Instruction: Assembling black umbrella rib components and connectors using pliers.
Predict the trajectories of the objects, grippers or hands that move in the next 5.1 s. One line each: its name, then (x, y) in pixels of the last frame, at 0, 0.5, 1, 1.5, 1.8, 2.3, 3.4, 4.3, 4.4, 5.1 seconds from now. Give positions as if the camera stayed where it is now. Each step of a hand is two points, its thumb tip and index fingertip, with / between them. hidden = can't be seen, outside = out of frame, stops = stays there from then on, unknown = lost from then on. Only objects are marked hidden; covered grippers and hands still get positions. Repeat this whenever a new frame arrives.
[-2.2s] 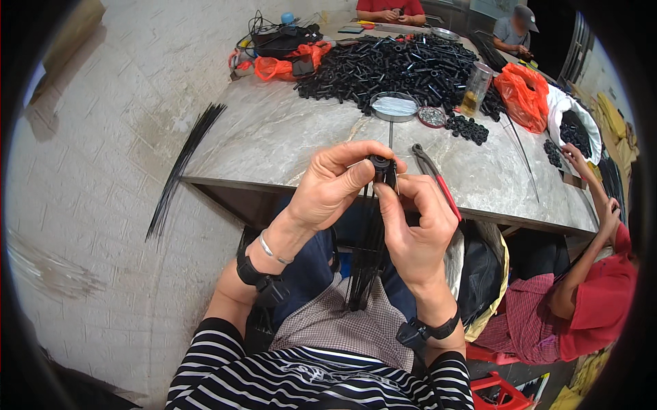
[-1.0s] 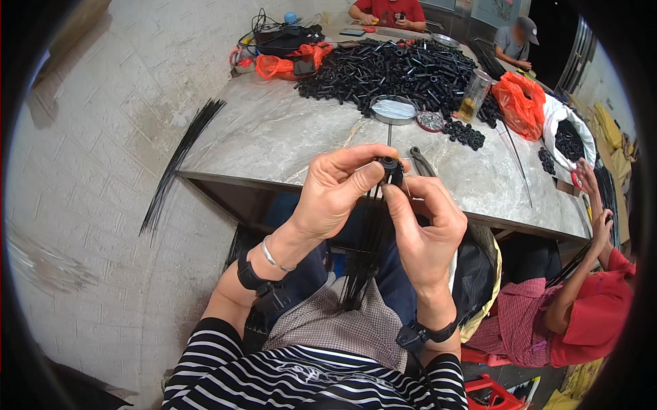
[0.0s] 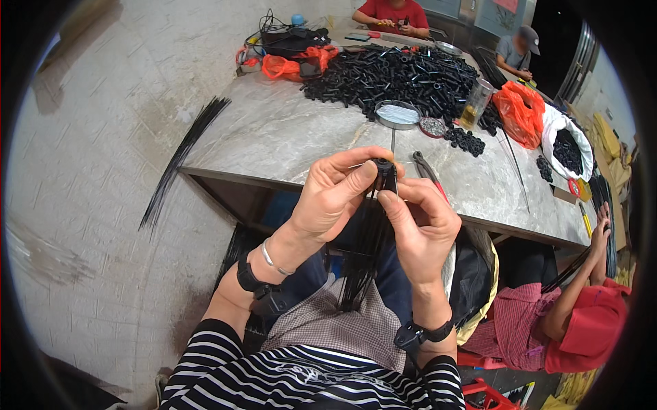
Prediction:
black umbrella rib assembly with plastic hub: (368, 234) (370, 237) (370, 237) (369, 239) (369, 236) (365, 238) (335, 251) (357, 243) (359, 240) (367, 229)
right hand: (381, 197)/(394, 189) (394, 194)/(403, 187) (394, 195)/(400, 188) (392, 193)/(402, 181) (391, 189)/(399, 183) (388, 190)/(396, 183) (354, 190)/(361, 190) (374, 197)/(386, 190) (375, 194)/(387, 188) (383, 186)/(392, 180)

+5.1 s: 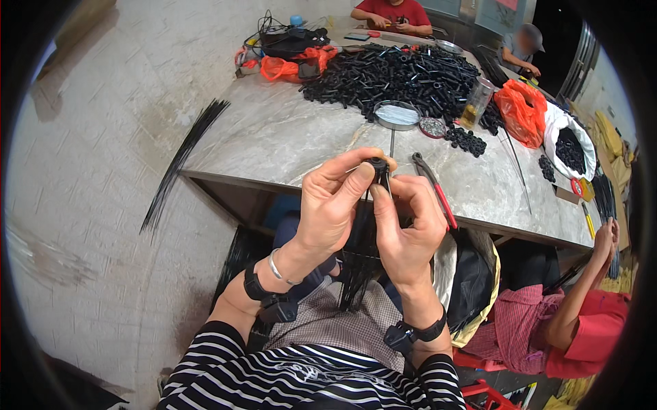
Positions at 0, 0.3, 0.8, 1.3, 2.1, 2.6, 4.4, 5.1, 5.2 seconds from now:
black umbrella rib assembly with plastic hub: (362, 235) (361, 236) (364, 231) (363, 223) (354, 222) (350, 227) (365, 239) (354, 229) (353, 230)
right hand: (378, 191)/(388, 185) (377, 196)/(385, 190) (377, 194)/(389, 187) (383, 188)/(390, 182) (371, 180)/(382, 175) (370, 180)/(379, 179) (385, 196)/(400, 186) (357, 217)/(348, 217) (355, 219)/(349, 214)

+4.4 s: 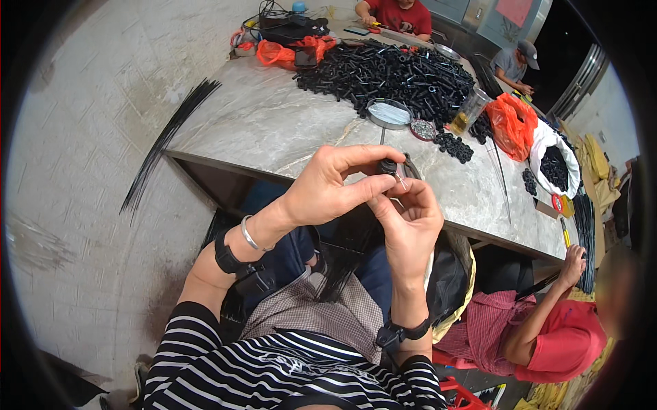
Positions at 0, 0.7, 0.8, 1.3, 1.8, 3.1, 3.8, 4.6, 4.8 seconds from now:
black umbrella rib assembly with plastic hub: (355, 236) (344, 225) (343, 225) (402, 205) (387, 233) (353, 199) (356, 212) (351, 213) (350, 212)
red-handled pliers: (413, 169) (413, 169) (413, 169) (413, 169) (413, 169) (383, 221) (378, 251) (377, 243) (366, 246)
left hand: (388, 185)/(400, 161) (369, 170)/(385, 159) (364, 162)/(388, 160) (413, 185)/(437, 153) (390, 243)/(403, 215) (342, 172)/(369, 199) (355, 189)/(373, 211) (346, 190)/(362, 215) (345, 187)/(364, 213)
right hand: (377, 195)/(393, 187) (347, 213)/(337, 212) (345, 214)/(339, 209) (416, 198)/(434, 181) (401, 235)/(390, 243) (409, 247)/(405, 223) (379, 284)/(394, 264) (391, 267)/(397, 243) (366, 290)/(370, 276)

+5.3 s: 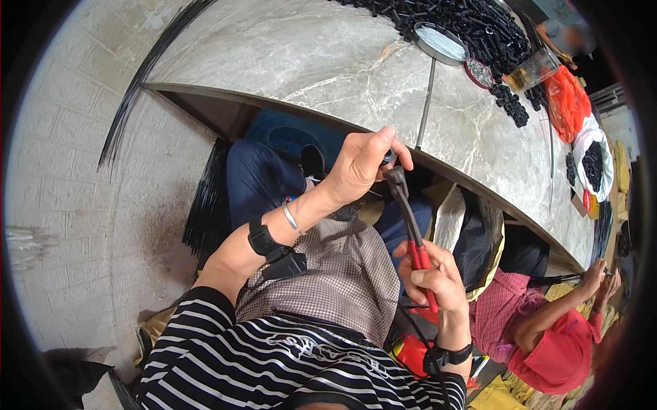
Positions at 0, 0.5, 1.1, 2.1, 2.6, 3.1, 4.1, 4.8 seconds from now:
black umbrella rib assembly with plastic hub: (386, 161) (383, 162) (384, 166) (384, 160) (382, 158) (380, 156) (377, 130) (376, 151)
red-handled pliers: (413, 228) (401, 229) (406, 224) (405, 231) (403, 229) (402, 223) (457, 156) (466, 139)
left hand: (385, 127)/(402, 169) (388, 127)/(401, 178) (388, 129)/(399, 176) (384, 122)/(411, 164) (377, 118)/(408, 164) (372, 113)/(406, 160) (377, 118)/(398, 124) (371, 152)/(386, 163)
right hand: (413, 278)/(398, 254) (409, 265)/(385, 247) (407, 257)/(407, 233) (414, 264)/(397, 238) (412, 254)/(392, 247) (413, 245)/(395, 247) (456, 189)/(464, 176) (475, 83)/(478, 83)

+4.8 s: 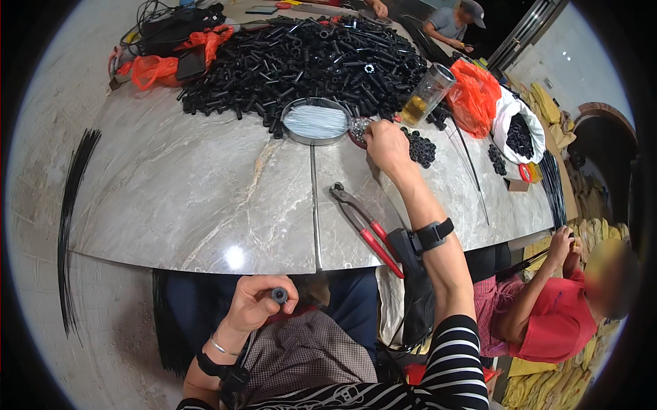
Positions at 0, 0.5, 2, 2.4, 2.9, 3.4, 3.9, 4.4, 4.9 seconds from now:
black umbrella rib assembly with plastic hub: (279, 296) (279, 300) (280, 318) (293, 353) (302, 350) (303, 343) (297, 345) (298, 331) (275, 328)
left hand: (273, 307)/(295, 296) (276, 313)/(295, 300) (275, 302)/(299, 280) (292, 353)/(307, 317) (300, 343)/(313, 309) (302, 338)/(313, 307) (298, 340)/(308, 308) (296, 332)/(314, 302) (271, 297)/(293, 299)
right hand: (369, 138)/(372, 135) (377, 125)/(374, 123) (313, 297)/(309, 293) (316, 338)/(310, 333) (320, 330)/(314, 324) (318, 322)/(311, 319) (311, 325)/(306, 322) (314, 317)/(319, 296) (383, 241)/(383, 236)

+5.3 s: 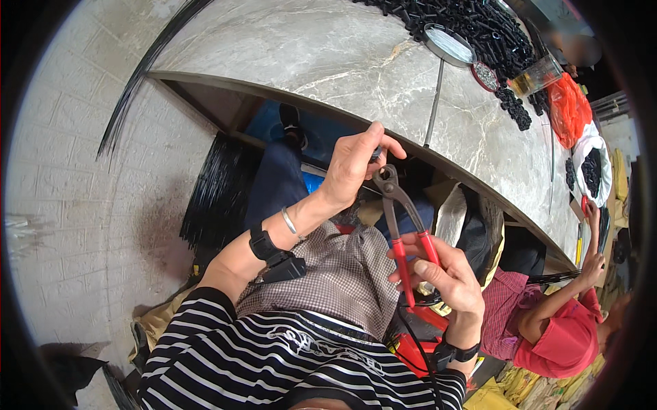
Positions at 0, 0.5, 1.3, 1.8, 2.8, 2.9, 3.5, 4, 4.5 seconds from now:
black umbrella rib assembly with plastic hub: (374, 158) (376, 170) (378, 178) (379, 176) (373, 150) (374, 155) (465, 210) (243, 176) (189, 184)
red-handled pliers: (407, 231) (408, 232) (405, 236) (410, 238) (470, 151) (485, 140) (468, 151) stops
left hand: (373, 124)/(398, 158) (378, 135)/(398, 174) (384, 150)/(400, 179) (385, 144)/(403, 178) (382, 115)/(412, 128) (384, 115)/(412, 140) (449, 235)/(467, 162) (238, 193)/(234, 180) (186, 195)/(176, 183)
right hand: (419, 261)/(405, 238) (425, 261)/(405, 249) (414, 268)/(397, 251) (421, 273)/(405, 252) (470, 193)/(474, 176) (485, 173)/(496, 154) (438, 189)/(437, 179) (367, 215)/(367, 190) (388, 236)/(388, 221)

